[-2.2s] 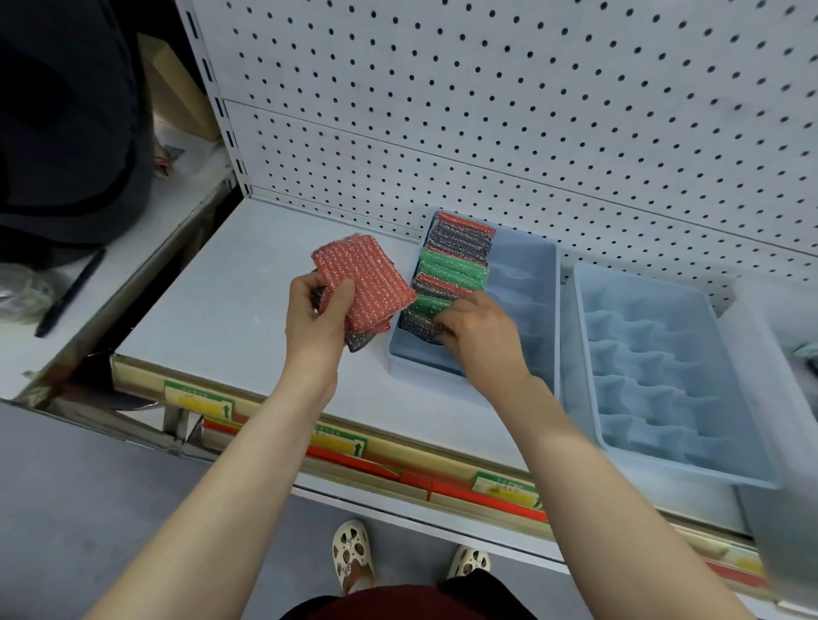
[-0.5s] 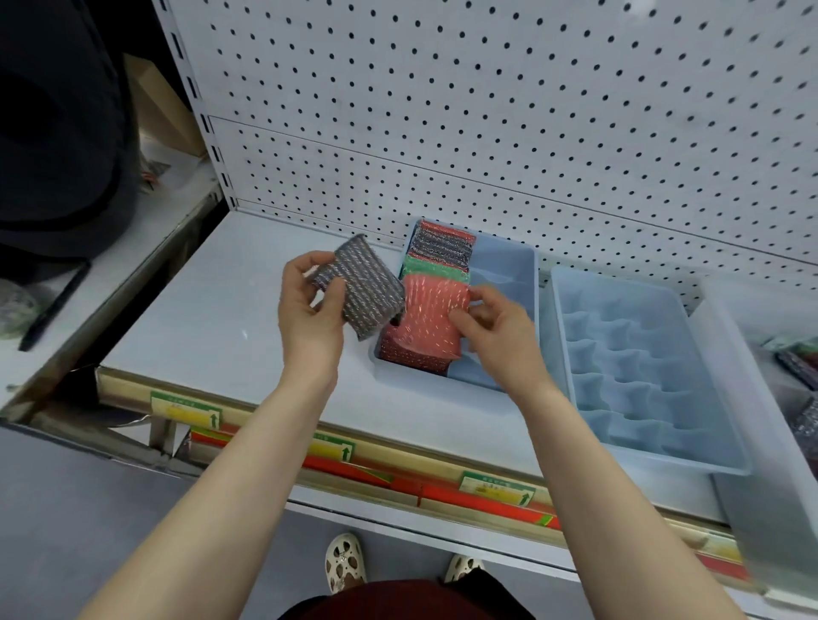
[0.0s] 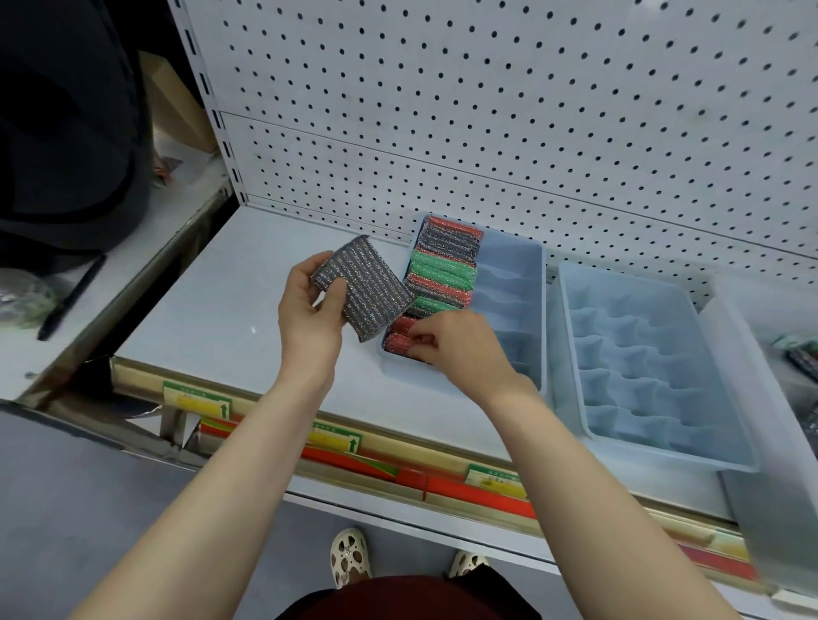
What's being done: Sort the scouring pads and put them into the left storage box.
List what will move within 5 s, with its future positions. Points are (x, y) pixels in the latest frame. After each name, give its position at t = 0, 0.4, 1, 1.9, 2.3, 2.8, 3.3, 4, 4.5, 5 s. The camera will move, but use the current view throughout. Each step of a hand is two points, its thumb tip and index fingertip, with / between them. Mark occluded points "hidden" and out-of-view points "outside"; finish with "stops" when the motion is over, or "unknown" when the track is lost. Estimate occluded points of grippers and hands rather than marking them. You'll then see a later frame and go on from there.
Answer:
red scouring pad: (401, 343) (425, 339) stops
gray scouring pad: (364, 288) (412, 314) (408, 344) (420, 350) stops
gray scouring pad: hidden hidden hidden (812, 370) (812, 370) outside outside (805, 293) (541, 219) (416, 199)
red scouring pad: hidden hidden hidden outside outside outside outside outside (626, 195) (473, 166)
green scouring pad: hidden hidden hidden (817, 351) (817, 351) (813, 380) (814, 343) (747, 314) (527, 241) (432, 232)
gray scouring pad: hidden hidden hidden outside outside outside outside outside (719, 272) (517, 229)
left hand: (336, 283)/(329, 260) (385, 316)/(382, 289) (375, 339)/(381, 313) (473, 316)/(488, 292) (788, 353)/(807, 319) (814, 378)/outside outside/(817, 276) outside (603, 241)/(534, 218) (454, 215)/(428, 209)
right hand: (406, 341)/(410, 341) (433, 315)/(435, 305) (421, 341)/(420, 331) (641, 341)/(638, 328) outside outside outside outside (710, 272)/(726, 259) (527, 237)/(520, 221)

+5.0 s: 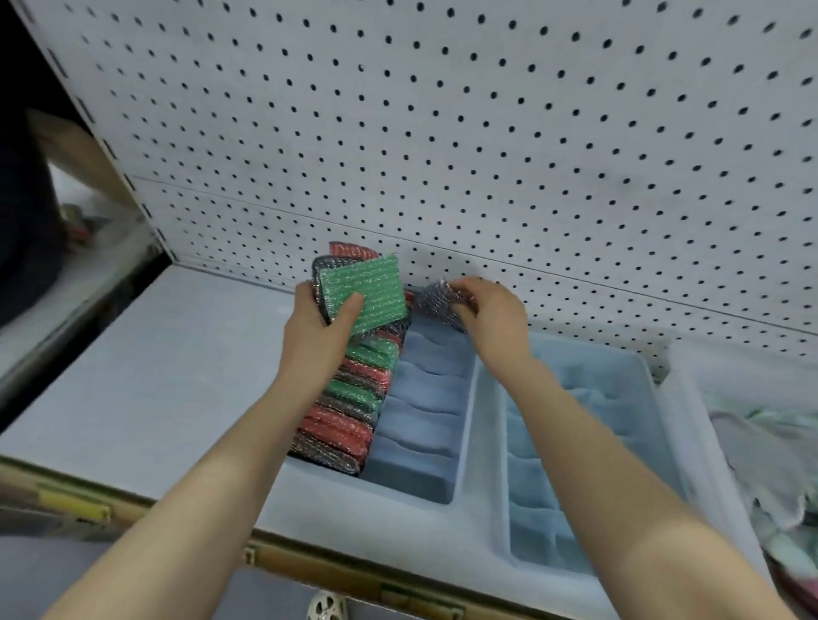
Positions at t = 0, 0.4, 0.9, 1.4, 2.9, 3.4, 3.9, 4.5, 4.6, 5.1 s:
gray scouring pad: (322, 272) (327, 270) (326, 261) (321, 276) (403, 289) (370, 301) (366, 300) (438, 306) (439, 328) (417, 341)
red scouring pad: (354, 252) (361, 253) (454, 284) (427, 323) hidden (431, 308) stops
green scouring pad: (364, 294) (368, 299) (367, 290) (362, 301) (453, 317) (430, 310) (419, 322) (421, 315) stops
gray scouring pad: (438, 302) (424, 310) (428, 301) stops
left hand: (358, 292)/(335, 283) (355, 293)/(339, 278) (353, 284)/(333, 272) (345, 299)/(321, 287) (398, 298)/(387, 298) (351, 308)/(345, 291) (348, 307)/(342, 294) (386, 343)/(385, 309) (385, 349)/(385, 320) (383, 347)/(382, 322)
right hand: (458, 304)/(452, 286) (441, 309)/(435, 287) (468, 284)/(477, 263) (458, 323)/(444, 313) (460, 311)/(473, 297) (451, 306)/(441, 286) (440, 321)/(433, 319) (449, 314)/(450, 306) (465, 330)/(461, 326) (439, 338)/(433, 320)

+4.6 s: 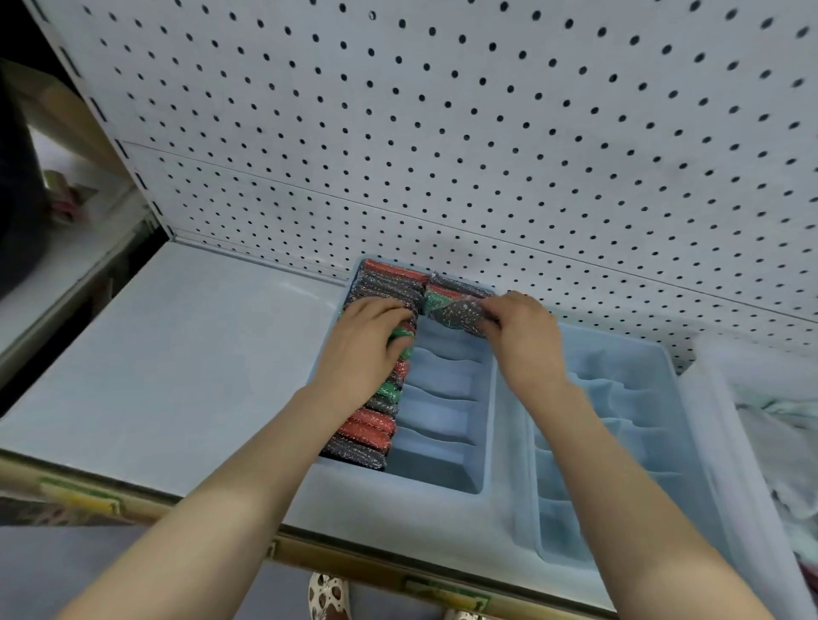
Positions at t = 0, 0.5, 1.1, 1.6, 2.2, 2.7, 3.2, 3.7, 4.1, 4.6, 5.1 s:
gray scouring pad: (460, 316) (434, 328) (463, 339) stops
red scouring pad: hidden hidden outside outside outside outside outside outside outside outside (401, 303)
red scouring pad: hidden hidden outside outside outside outside outside (817, 596) outside (789, 377) (413, 288)
gray scouring pad: hidden hidden hidden outside outside outside outside outside outside outside (433, 332)
gray scouring pad: hidden hidden outside outside outside outside outside outside outside outside (589, 403)
left hand: (408, 338)/(407, 307) (406, 337)/(404, 310) (567, 376)/(579, 350) outside outside outside outside outside outside (800, 414)/(766, 351) (416, 330)/(375, 296)
right hand: (491, 320)/(486, 315) (461, 326)/(455, 307) (747, 456)/(752, 425) outside outside outside outside outside outside outside (553, 354)/(569, 335)

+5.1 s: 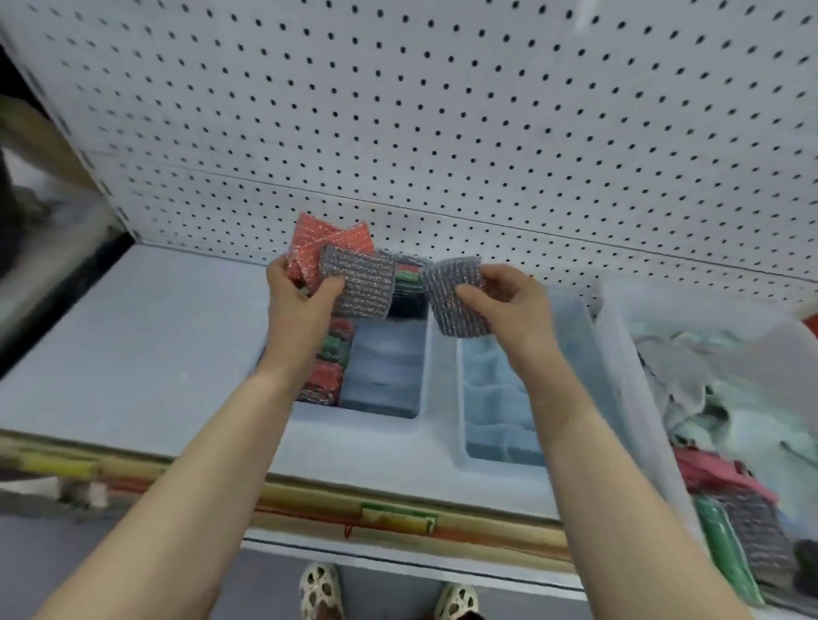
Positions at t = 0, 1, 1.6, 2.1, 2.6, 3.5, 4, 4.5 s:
red scouring pad: (311, 239) (281, 225) (278, 222) (283, 226) (293, 227) (308, 264) (349, 285) (369, 330)
red scouring pad: (340, 248) (314, 238) (311, 252) (311, 258) (319, 261) (376, 323) (385, 313) (385, 313)
gray scouring pad: (358, 281) (327, 273) (392, 287) (376, 296) (376, 304) (380, 295) stops
gray scouring pad: (456, 297) (385, 298) stops
left hand: (341, 277)/(307, 254) (307, 264)/(280, 243) (285, 251)/(274, 242) (287, 256)/(276, 246) (295, 256)/(285, 247) (294, 268)/(292, 253) (323, 296)/(323, 274) (326, 330)/(331, 304)
right hand: (458, 290)/(469, 272) (342, 247)/(353, 232) (400, 281)/(398, 265) (385, 291)/(387, 283) (389, 298)/(386, 293) (392, 320)/(394, 305) (370, 289)/(372, 279) (385, 325)/(375, 296)

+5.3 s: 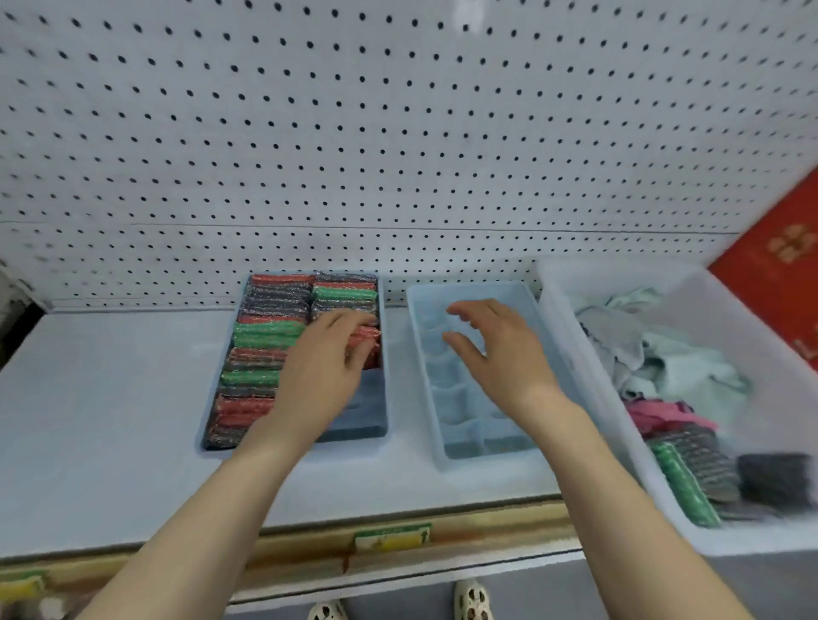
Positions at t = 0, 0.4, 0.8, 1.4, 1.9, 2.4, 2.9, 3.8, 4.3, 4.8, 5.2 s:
gray scouring pad: (703, 463) (703, 463) (728, 446) (671, 359) (690, 356) (691, 334) (651, 319) (221, 320) (219, 326) stops
green scouring pad: hidden (669, 490) (669, 490) (662, 482) (717, 445) (694, 380) (661, 360) (271, 340) (268, 347) (301, 347) (364, 343)
green scouring pad: (685, 483) (685, 483) (685, 483) (678, 478) (768, 426) (722, 339) (694, 323) (253, 293) (250, 299) (280, 293) (248, 328)
gray scouring pad: hidden hidden outside outside outside outside (762, 424) (349, 331) (328, 355) (332, 352) (335, 350)
left hand: (369, 340)/(371, 317) (681, 433)/(689, 380) (709, 468)/(668, 450) (657, 356)/(655, 329) (659, 358)/(691, 349) (712, 383)/(691, 321) (672, 355)/(637, 311) (263, 336)/(228, 333) (262, 343)/(223, 329) (276, 324)/(269, 309) (236, 332)/(225, 324)
right hand: (450, 334)/(450, 311) (720, 464)/(727, 404) (725, 437)/(724, 401) (687, 488)/(653, 444) (746, 433)/(732, 406) (728, 371)/(733, 357) (736, 403)/(734, 387) (370, 333)/(366, 309) (355, 352)/(340, 338) (314, 342)/(328, 329) (370, 335)/(373, 322)

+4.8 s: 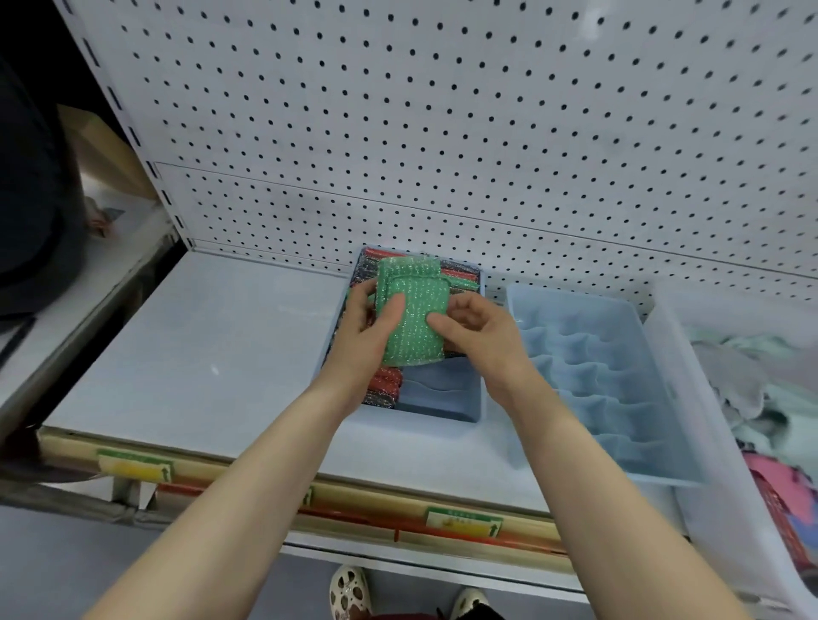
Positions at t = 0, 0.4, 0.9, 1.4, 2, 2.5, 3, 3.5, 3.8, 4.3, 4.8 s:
gray scouring pad: (343, 289) (342, 289) (341, 290) (379, 307) (371, 318) (432, 327) (423, 370) (462, 385) stops
green scouring pad: (413, 321) (464, 330) (424, 355) (436, 347) stops
green scouring pad: (409, 267) (371, 294) (367, 306) (445, 321) (428, 364) (441, 360) stops
red scouring pad: (782, 522) (782, 522) (782, 522) (782, 522) (782, 522) (782, 522) (782, 522) (782, 522) (782, 522) (783, 537) outside
left hand: (401, 295)/(392, 281) (360, 296)/(349, 287) (355, 315)/(342, 302) (365, 310)/(367, 299) (358, 321)/(353, 323) (395, 344)/(392, 324) (387, 364)/(386, 334) (464, 352)/(477, 337) (729, 448)/(748, 434) (745, 510)/(757, 466) outside
right hand: (427, 318)/(439, 310) (474, 324)/(477, 312) (430, 346)/(427, 323) (453, 322)/(466, 300) (441, 357)/(433, 338) (440, 336)/(445, 329) (431, 370)/(435, 357) (634, 374)/(627, 351) outside outside outside

